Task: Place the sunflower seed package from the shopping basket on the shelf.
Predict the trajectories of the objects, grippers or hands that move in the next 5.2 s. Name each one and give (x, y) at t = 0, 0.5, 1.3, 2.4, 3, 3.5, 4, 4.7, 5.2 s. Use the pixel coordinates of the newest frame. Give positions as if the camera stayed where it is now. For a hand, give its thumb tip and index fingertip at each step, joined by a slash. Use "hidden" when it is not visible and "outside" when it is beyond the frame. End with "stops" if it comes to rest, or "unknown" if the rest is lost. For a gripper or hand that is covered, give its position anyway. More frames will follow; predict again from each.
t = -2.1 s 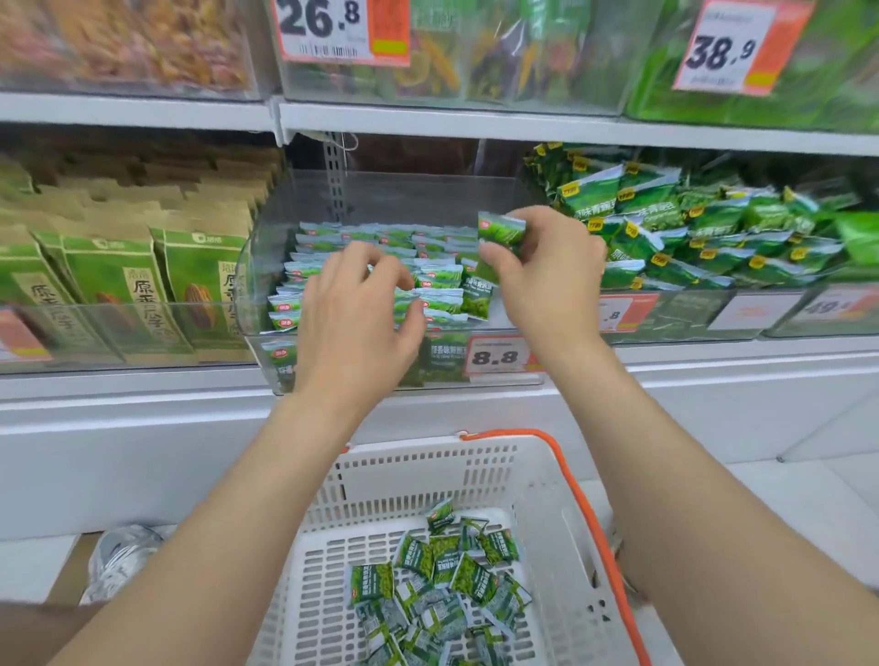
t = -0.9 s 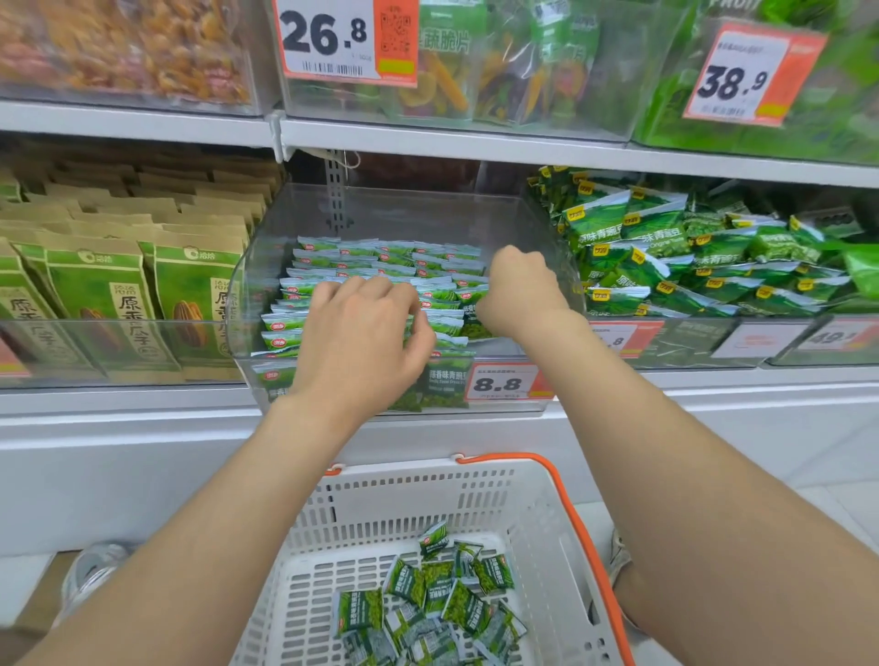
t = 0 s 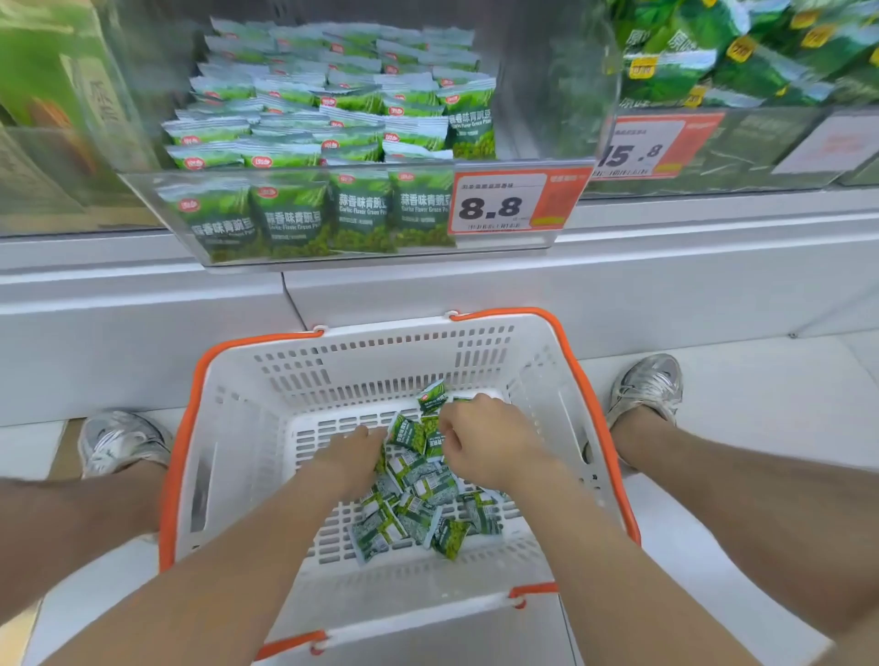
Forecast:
small green snack packet: (372, 460) (385, 460) (449, 329) (467, 153) (465, 121) stops
small green snack packet: hidden hidden (365, 493) (365, 493) (365, 493) (384, 492) (396, 492) (411, 447) (416, 385)
left hand: (365, 470)/(377, 441) (375, 482)/(380, 455) (438, 335)/(438, 299) (397, 193)/(386, 173) (403, 353)/(408, 345) (379, 492)/(376, 454) (394, 518)/(388, 474) (394, 437)/(414, 436) (395, 360)/(404, 351)
right hand: (455, 431)/(455, 439) (460, 433)/(448, 438) (457, 325)/(436, 305) (459, 138)/(493, 104) (440, 336)/(426, 327) (446, 463)/(430, 461) (445, 469)/(429, 463) (429, 428)/(427, 416) (406, 406)/(413, 382)

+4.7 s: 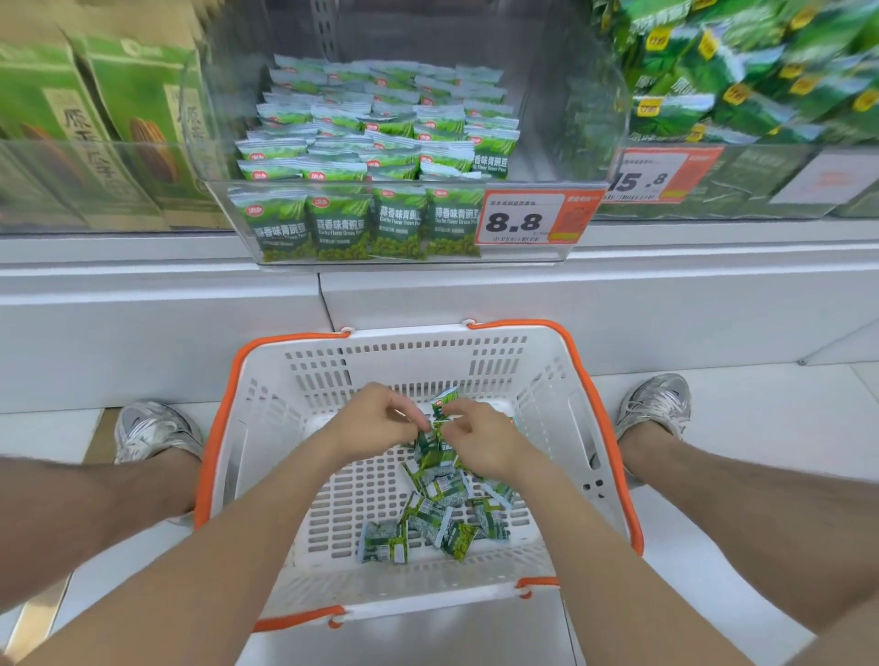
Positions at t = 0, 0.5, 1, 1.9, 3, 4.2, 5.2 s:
small green snack packet: (427, 442) (436, 379) (544, 66) (494, 162) stops
small green snack packet: (383, 541) (383, 541) (383, 541) (383, 541) (386, 544) (453, 325) (500, 182)
left hand: (411, 433)/(430, 433) (418, 357)/(426, 350) (394, 166)/(414, 138) (391, 217)/(408, 175) (388, 540)/(384, 528) (433, 287)/(423, 343) (432, 224)/(431, 190)
right hand: (444, 426)/(442, 416) (426, 398)/(433, 379) (523, 103)/(556, 51) (521, 127)/(516, 83) (465, 472)/(465, 467) (443, 327)/(460, 306) (498, 181)/(513, 156)

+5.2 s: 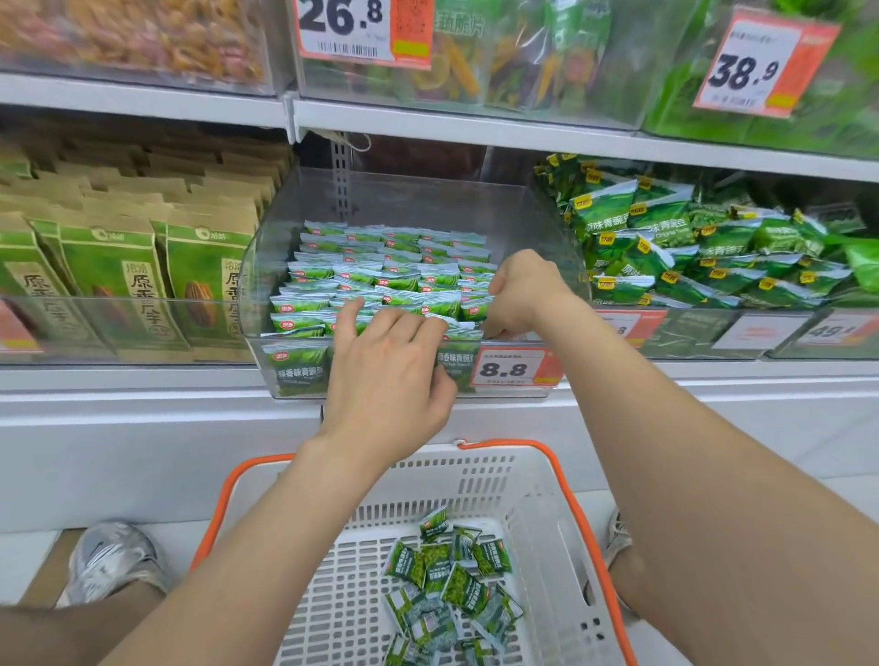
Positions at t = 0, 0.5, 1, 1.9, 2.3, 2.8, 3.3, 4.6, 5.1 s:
small green snack packet: (407, 652) (407, 652) (407, 652) (423, 647) (448, 514) (487, 434) (510, 285) (498, 325) (498, 325)
left hand: (435, 372)/(433, 341) (424, 373)/(437, 322) (439, 557)/(432, 563) (445, 622)/(416, 623) (420, 484)/(428, 512) (446, 419)/(441, 439) (471, 352)/(466, 325) (443, 580)/(441, 589) outside/(450, 665)
right hand: (488, 329)/(499, 308) (495, 301)/(505, 274) (466, 528)/(460, 526) (481, 621)/(457, 596) (438, 518)/(455, 498) (468, 435)/(472, 425) (502, 294)/(507, 266) (513, 589)/(525, 588) (512, 635)/(515, 643)

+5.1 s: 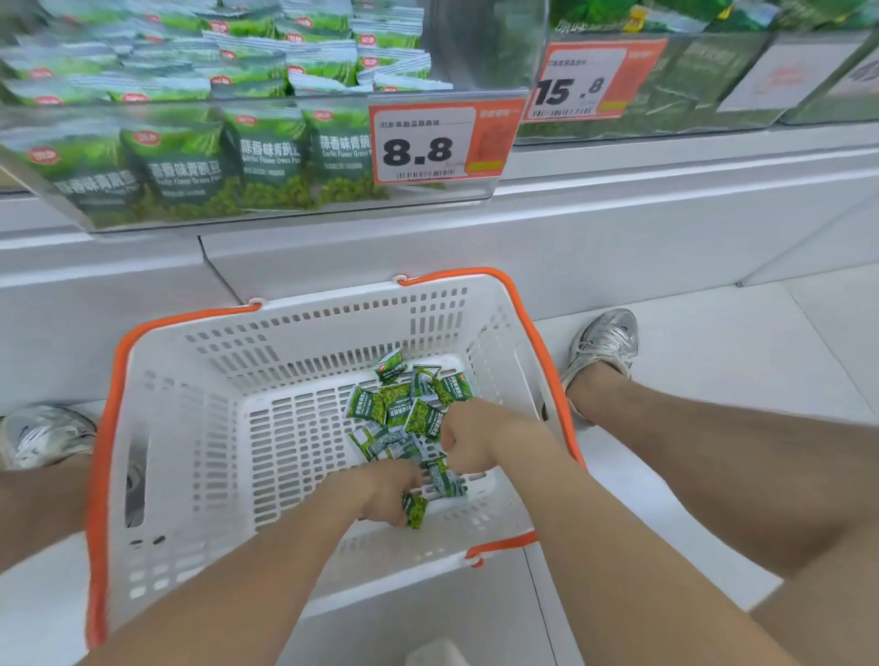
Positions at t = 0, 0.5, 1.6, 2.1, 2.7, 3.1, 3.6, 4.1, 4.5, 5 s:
small green snack packet: (413, 509) (413, 410) outside (397, 32) (381, 86) (391, 89) stops
small green snack packet: hidden hidden hidden hidden hidden hidden hidden hidden (406, 366) (384, 206)
left hand: (403, 522)/(416, 481) (412, 451)/(420, 407) (317, 121)/(316, 78) (333, 132)/(318, 120) (344, 155)/(321, 108) (317, 223)/(324, 223) (366, 412)/(373, 395) (376, 430)/(362, 404) (387, 433)/(388, 393) (332, 171)/(345, 154)
right hand: (467, 454)/(470, 460) (399, 424)/(404, 413) outside (430, 56)/(441, 68) (410, 61)/(411, 60) (407, 142)/(395, 156) (456, 452)/(459, 453) (438, 428)/(439, 426) (399, 377)/(397, 346) (373, 194)/(367, 193)

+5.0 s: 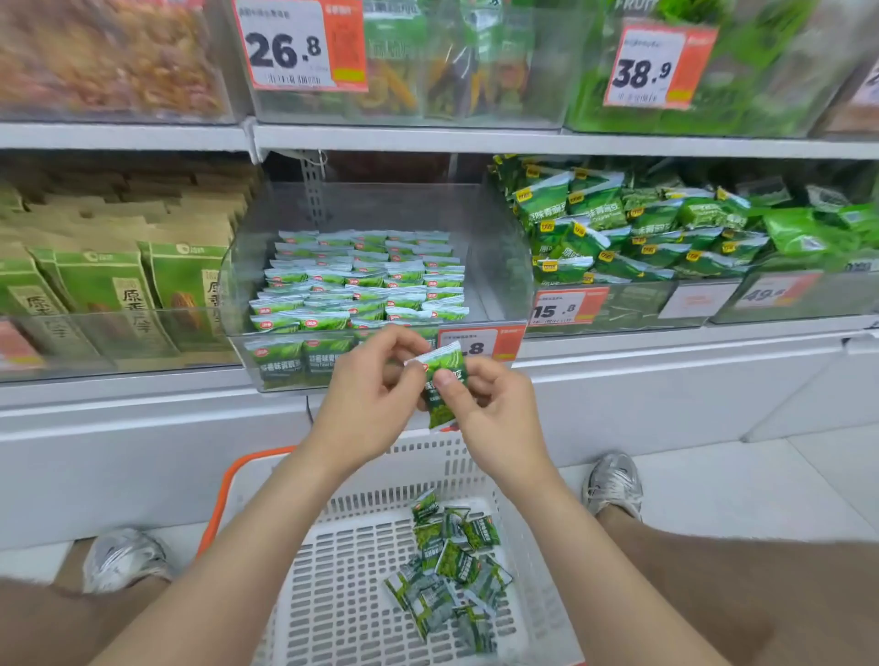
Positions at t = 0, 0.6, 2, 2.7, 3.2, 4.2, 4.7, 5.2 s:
small green snack packet: (442, 380) (484, 218) (462, 251) stops
small green snack packet: hidden hidden hidden hidden hidden (443, 524) (453, 442) (481, 325)
left hand: (417, 363)/(426, 356) (419, 260)/(425, 257) (395, 294)/(372, 258) (403, 321)/(412, 317) (423, 539)/(421, 549) (435, 536)/(439, 512) (439, 462)/(426, 449) (431, 344)/(425, 353)
right hand: (439, 375)/(434, 374) (473, 225)/(491, 196) (418, 260)/(436, 260) (467, 329)/(455, 333) (500, 554)/(498, 561) (466, 527)/(456, 499) (457, 445)/(459, 429) (470, 315)/(468, 298)

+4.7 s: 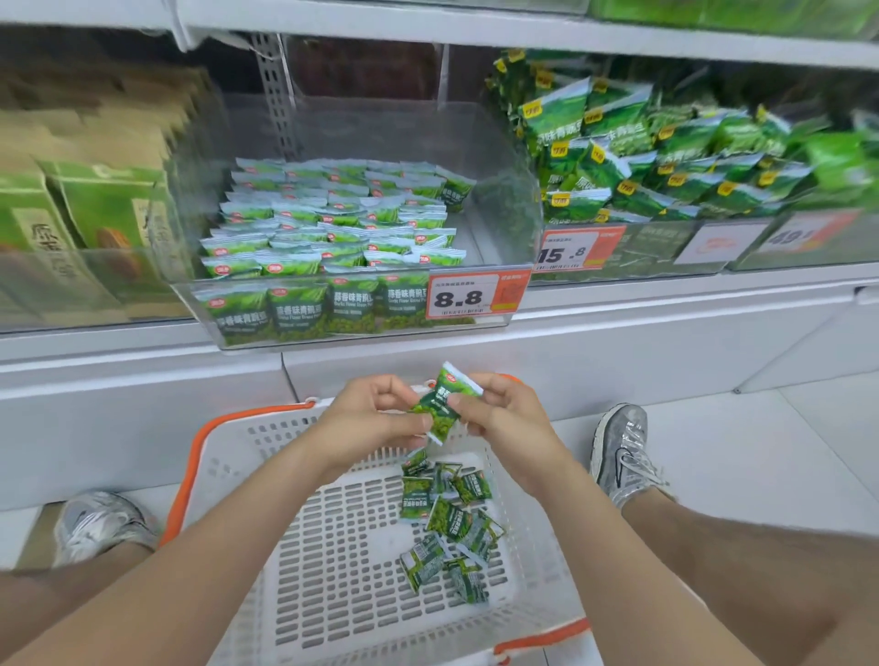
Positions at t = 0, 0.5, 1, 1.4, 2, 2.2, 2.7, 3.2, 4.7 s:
small green snack packet: (445, 401) (480, 274) hidden hidden hidden (452, 183) stops
small green snack packet: (415, 461) (415, 461) (415, 461) (415, 461) (415, 461) (415, 461) (415, 461) (415, 461) (461, 224)
left hand: (431, 425)/(416, 410) (422, 292)/(414, 303) (395, 244)/(391, 230) (399, 251)/(398, 227) (395, 238)/(390, 230) (371, 213)/(360, 215) (425, 435)/(414, 439) (391, 480)/(404, 466) (371, 228)/(381, 227)
right hand: (451, 406)/(452, 388) (469, 256)/(468, 234) (471, 167)/(453, 148) (464, 170)/(442, 151) (470, 175)/(459, 143) (473, 173)/(449, 155) (465, 424)/(468, 431) (465, 455)/(459, 464) (463, 215)/(463, 170)

